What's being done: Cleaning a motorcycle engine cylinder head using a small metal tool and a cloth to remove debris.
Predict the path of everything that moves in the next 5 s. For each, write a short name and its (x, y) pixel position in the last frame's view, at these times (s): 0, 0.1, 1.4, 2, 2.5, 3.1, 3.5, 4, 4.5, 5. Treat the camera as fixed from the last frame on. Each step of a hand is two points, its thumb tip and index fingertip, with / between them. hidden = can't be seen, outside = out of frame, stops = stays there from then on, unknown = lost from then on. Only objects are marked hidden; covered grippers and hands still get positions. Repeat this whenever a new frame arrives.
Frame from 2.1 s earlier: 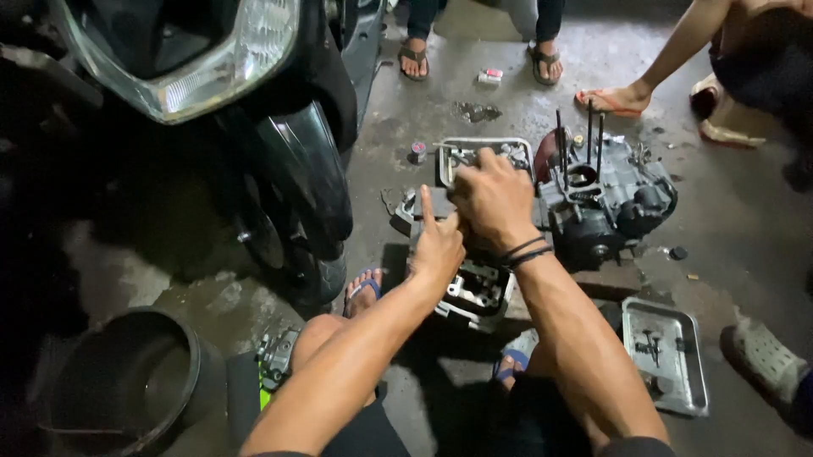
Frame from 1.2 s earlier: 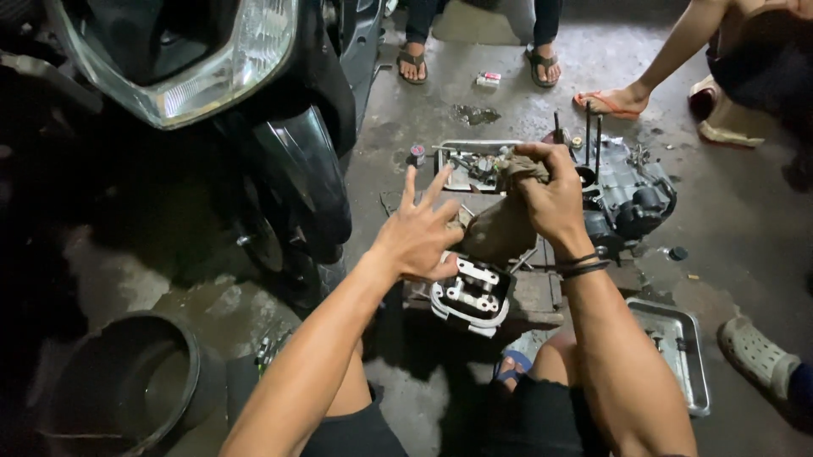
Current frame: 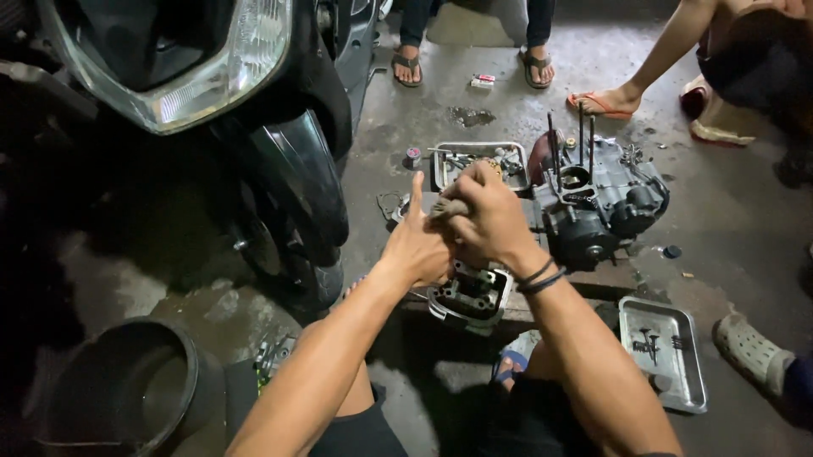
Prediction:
dirty beige cloth: (448, 212) (450, 209) (438, 202) (441, 216) (438, 213) (437, 182) (488, 197) (429, 217) (484, 218) (445, 219)
left hand: (452, 254)/(455, 238) (449, 260)/(452, 242) (447, 248)/(446, 253) (474, 224)/(471, 215) (475, 225)/(466, 229) (542, 259)/(520, 156) (468, 179)/(454, 130) (379, 133)/(380, 119) (490, 179)/(490, 158) (402, 135)/(413, 150)
right hand: (454, 213)/(448, 196) (460, 205)/(455, 191) (443, 204)/(443, 185) (439, 210)/(439, 198) (442, 217)/(440, 208) (492, 163)/(485, 147) (502, 125)/(480, 128) (425, 206)/(417, 186) (484, 162)/(488, 131) (494, 179)/(438, 175)

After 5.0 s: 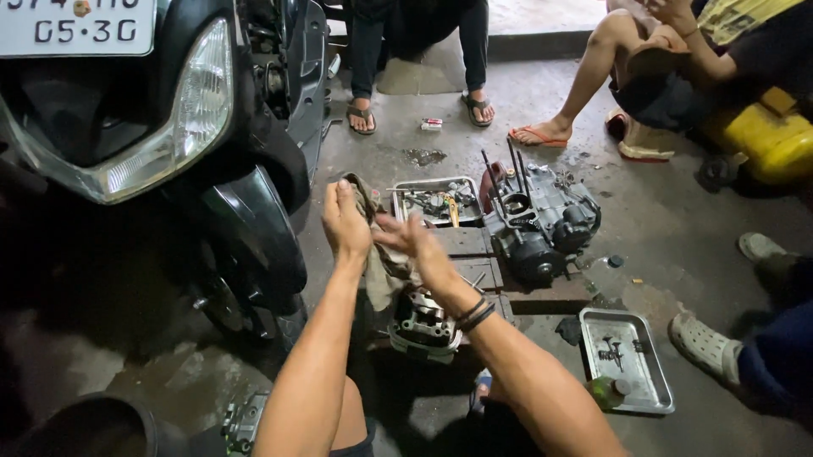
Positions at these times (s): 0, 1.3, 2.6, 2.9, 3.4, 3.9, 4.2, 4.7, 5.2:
dirty beige cloth: (381, 254) (404, 273) (404, 273) (404, 273) (404, 273) (392, 259) (401, 250) (408, 257) (396, 249)
thin T-handle metal tool: (475, 282) (475, 282) (437, 257) (451, 251) (447, 252) (440, 251) (434, 252) (431, 259) (456, 242)
left hand: (341, 183)/(355, 194) (404, 196)/(399, 180) (424, 245)/(416, 220) (436, 239)/(431, 238) (419, 245)/(414, 237) (380, 281)/(377, 276) (390, 246)/(388, 245) (399, 253)/(399, 251) (394, 237)/(392, 231)
right hand: (423, 214)/(377, 215) (451, 253)/(453, 244) (446, 253)/(449, 249) (454, 260)/(465, 264) (449, 261)/(463, 266) (453, 255)/(444, 250) (440, 261)/(437, 258) (443, 267)/(445, 270) (469, 251)/(460, 240)

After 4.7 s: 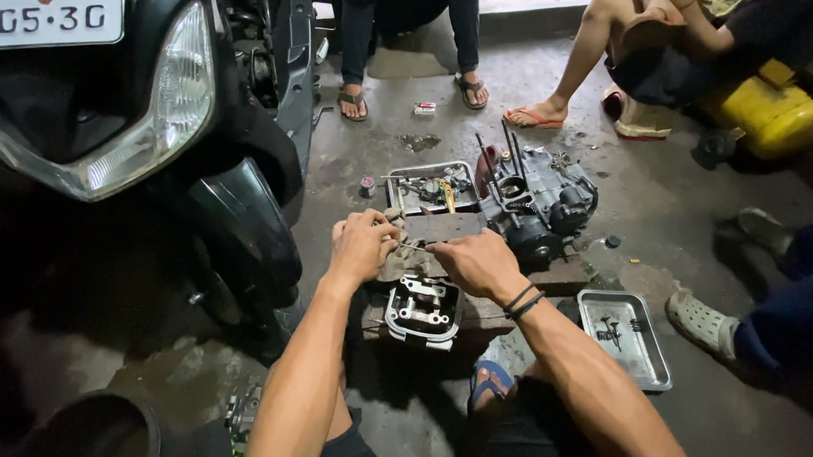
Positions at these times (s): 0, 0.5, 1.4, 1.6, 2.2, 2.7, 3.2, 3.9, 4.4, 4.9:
thin T-handle metal tool: (426, 249) (452, 230) (479, 230) (468, 239) (474, 236) (516, 311) (502, 304) (505, 324) (505, 323) (501, 331)
left hand: (394, 244)/(394, 241) (388, 227)/(386, 221) (388, 219)/(371, 225) (423, 231)/(430, 203) (445, 267)/(446, 263) (421, 347)/(436, 281) (419, 346)/(435, 288) (418, 351)/(436, 296) (419, 347)/(437, 290) (420, 345)/(436, 286)
right hand: (439, 256)/(441, 259) (464, 239)/(456, 228) (495, 234)/(487, 231) (472, 241)/(465, 233) (450, 238)/(448, 254) (491, 299)/(477, 296) (473, 298)/(477, 309) (476, 310)/(482, 328) (476, 310)/(479, 328) (470, 313)/(479, 334)

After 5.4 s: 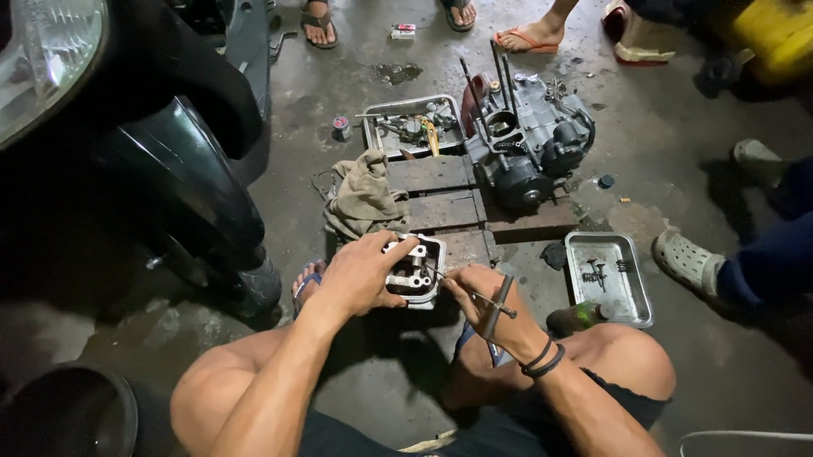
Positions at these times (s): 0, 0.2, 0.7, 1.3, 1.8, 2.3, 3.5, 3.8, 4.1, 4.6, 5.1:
thin T-handle metal tool: (481, 297) (481, 298) (482, 295) (478, 308) (479, 309) (487, 290) (488, 282) (491, 309) (502, 291) (478, 292) (456, 269)
silver engine cylinder head: (408, 269) (408, 269) (408, 270) (408, 269) (408, 270) (409, 271) (411, 275) (409, 273) (408, 274) (388, 256) (380, 265)
left hand: (399, 304)/(413, 242) (399, 304)/(413, 241) (399, 305)/(415, 240) (398, 304)/(413, 241) (398, 307)/(415, 242) (399, 309)/(415, 249) (395, 320)/(421, 262) (396, 318)/(421, 259) (395, 314)/(421, 248) (382, 268)/(409, 243) (378, 267)/(405, 254)
right hand: (447, 280)/(453, 296) (447, 282)/(455, 294) (445, 280)/(455, 296) (445, 287)/(449, 289) (447, 289)/(453, 292) (454, 276)/(463, 292) (454, 282)/(467, 298) (445, 299)/(450, 304) (463, 278)/(465, 279) (445, 276)/(448, 279) (420, 268)/(436, 274)

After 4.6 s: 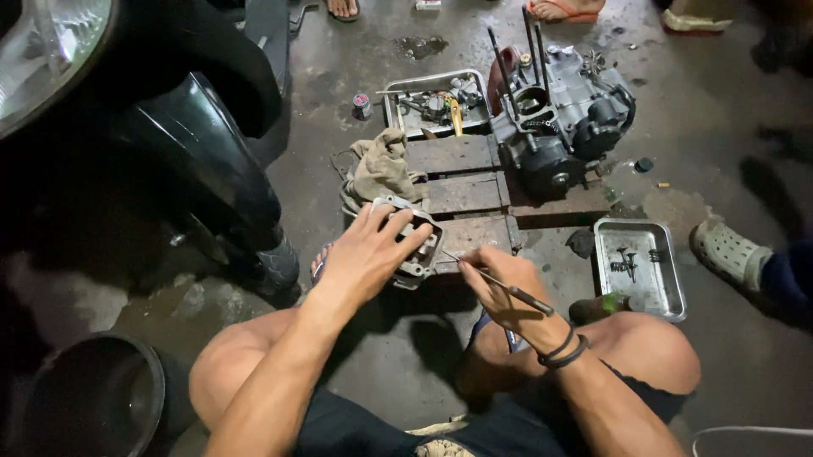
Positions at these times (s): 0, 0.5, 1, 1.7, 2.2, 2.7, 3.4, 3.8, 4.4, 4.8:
thin T-handle metal tool: (498, 282) (475, 257) (475, 262) (473, 247) (476, 256) (481, 266) (484, 249) (476, 259) (481, 259) (482, 284)
left hand: (398, 253)/(427, 229) (394, 253)/(422, 240) (394, 259)/(427, 240) (397, 258)/(429, 239) (394, 255)/(426, 238) (397, 256)/(427, 239) (402, 261)/(427, 242) (396, 258)/(421, 239) (398, 258)/(424, 242) (403, 258)/(427, 245)
right hand: (463, 265)/(467, 267) (438, 255)/(454, 262) (436, 267)/(446, 274) (439, 249)/(453, 254) (442, 254)/(461, 265) (439, 268)/(456, 276) (448, 251)/(467, 264) (447, 278)/(459, 283) (444, 250)/(457, 262) (444, 260)/(461, 275)

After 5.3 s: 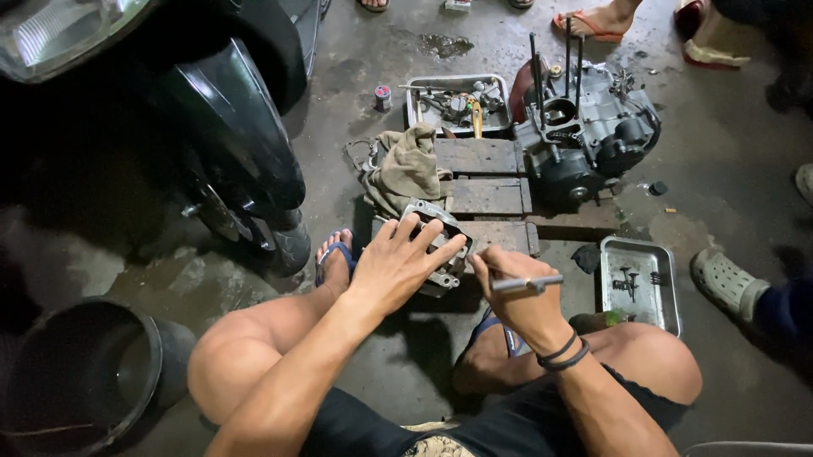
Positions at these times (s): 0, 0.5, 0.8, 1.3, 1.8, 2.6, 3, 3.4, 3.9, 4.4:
thin T-handle metal tool: (511, 278) (520, 266) (519, 261) (517, 238) (517, 226) (511, 218) (517, 213) (510, 210) (504, 215) (508, 205)
left hand: (427, 253)/(458, 239) (431, 252)/(461, 241) (432, 253)/(460, 241) (432, 255)/(464, 243) (429, 256)/(462, 243) (428, 254)/(458, 242) (434, 255)/(459, 242) (434, 257)/(457, 243) (437, 260)/(457, 247) (444, 260)/(462, 249)
right hand: (473, 258)/(485, 268) (483, 250)/(493, 259) (483, 263)/(491, 271) (476, 248)/(487, 255) (476, 240)/(486, 251) (470, 238)/(479, 248) (474, 233)/(484, 243) (470, 234)/(480, 245) (466, 242)/(479, 255) (470, 234)/(484, 247)

